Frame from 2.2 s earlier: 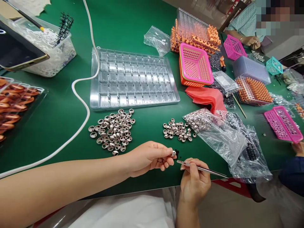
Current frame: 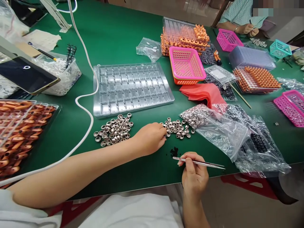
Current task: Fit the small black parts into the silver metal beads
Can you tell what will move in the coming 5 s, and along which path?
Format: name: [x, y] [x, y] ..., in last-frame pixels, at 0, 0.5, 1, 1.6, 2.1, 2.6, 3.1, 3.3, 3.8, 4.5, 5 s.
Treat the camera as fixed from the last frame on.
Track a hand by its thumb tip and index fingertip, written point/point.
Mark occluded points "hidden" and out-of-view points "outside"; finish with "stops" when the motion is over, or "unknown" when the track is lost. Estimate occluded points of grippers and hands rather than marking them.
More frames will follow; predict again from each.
metal tweezers: [199, 163] [192, 158] [212, 171] [203, 162] [203, 170] [200, 169] stops
left hand: [163, 138]/[163, 138] [159, 145]/[162, 149] [159, 149]/[162, 154] [160, 150]/[161, 153] [161, 149]/[163, 150] stops
right hand: [188, 158]/[186, 157] [187, 160]/[201, 145] [205, 169]/[201, 163] [193, 160]/[195, 156] [190, 165]/[191, 161] [189, 164]/[189, 161] stops

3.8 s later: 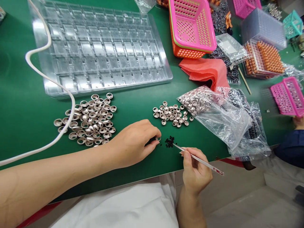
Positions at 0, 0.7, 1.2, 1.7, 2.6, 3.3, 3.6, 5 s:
metal tweezers: [198, 159] [198, 160] [198, 159] [199, 161] [198, 164] [196, 162] [197, 159] [185, 160]
right hand: [185, 152]/[187, 151] [185, 153]/[187, 151] [185, 153]/[187, 151] [186, 153]/[188, 151] [184, 154]/[188, 153] [187, 154]/[187, 153] [190, 153]/[189, 151] [171, 153]/[172, 150]

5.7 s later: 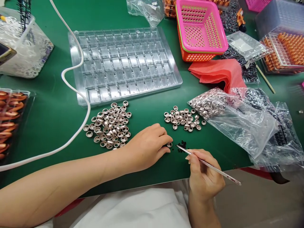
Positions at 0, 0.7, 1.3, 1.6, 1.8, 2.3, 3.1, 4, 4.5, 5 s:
metal tweezers: [208, 165] [209, 165] [209, 164] [209, 165] [209, 166] [201, 167] [198, 169] [197, 170] [197, 171] [215, 202]
silver metal bead: [170, 144] [169, 146] [169, 146] [170, 145] [171, 145] [172, 145] [171, 145] [172, 144] [172, 145] [177, 156]
left hand: [168, 148]/[171, 144] [166, 146]/[172, 145] [167, 148]/[170, 144] [169, 146]/[171, 145] [168, 146]/[172, 146] [169, 146]/[172, 146] [169, 147]/[172, 147] [169, 147]/[172, 147] [169, 146]/[172, 146] [174, 158]/[177, 158]
right hand: [192, 156]/[195, 154] [193, 156]/[196, 155] [193, 156]/[195, 155] [194, 156]/[196, 156] [194, 157]/[196, 157] [186, 158]/[187, 155] [183, 158]/[184, 156] [182, 159]/[183, 156] [183, 160]/[185, 157] [201, 172]/[194, 166]

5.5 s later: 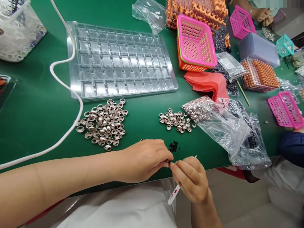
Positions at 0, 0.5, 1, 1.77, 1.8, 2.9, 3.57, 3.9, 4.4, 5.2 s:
metal tweezers: [181, 182] [179, 187] [180, 189] [180, 189] [180, 189] [182, 188] [180, 194] [182, 192] [185, 180] [215, 168]
silver metal bead: [170, 162] [171, 165] [172, 166] [173, 166] [173, 165] [173, 164] [172, 168] [173, 166] [173, 158] [171, 152]
left hand: [167, 163]/[170, 164] [169, 167]/[172, 170] [171, 167]/[174, 171] [170, 165]/[175, 170] [169, 165]/[175, 170] [170, 163]/[176, 167] [170, 167]/[177, 172] [170, 166]/[175, 170] [173, 161]/[175, 160] [171, 156]/[172, 153]
right hand: [177, 173]/[171, 166] [180, 181]/[169, 171] [181, 182]/[170, 172] [182, 183]/[170, 173] [182, 183]/[169, 173] [182, 179]/[173, 170] [183, 186]/[170, 174] [182, 181]/[173, 172] [178, 164]/[176, 160] [222, 172]/[207, 161]

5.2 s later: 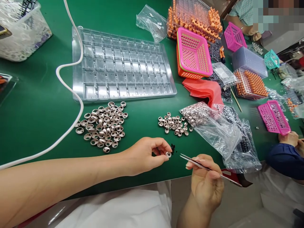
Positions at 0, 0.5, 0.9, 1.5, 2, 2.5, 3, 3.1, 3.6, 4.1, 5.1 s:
metal tweezers: [210, 170] [194, 177] [193, 177] [192, 182] [191, 185] [191, 185] [193, 184] [193, 184] [192, 184] [196, 185] [194, 187]
right hand: [217, 174]/[203, 163] [183, 172]/[186, 168] [182, 170]/[183, 168] [179, 172]/[183, 170] [179, 174]/[184, 172] [178, 174]/[182, 171] [180, 173]/[185, 172] [180, 173]/[184, 171] [179, 172]/[182, 171] [182, 172]/[187, 172] [182, 174]/[185, 174]

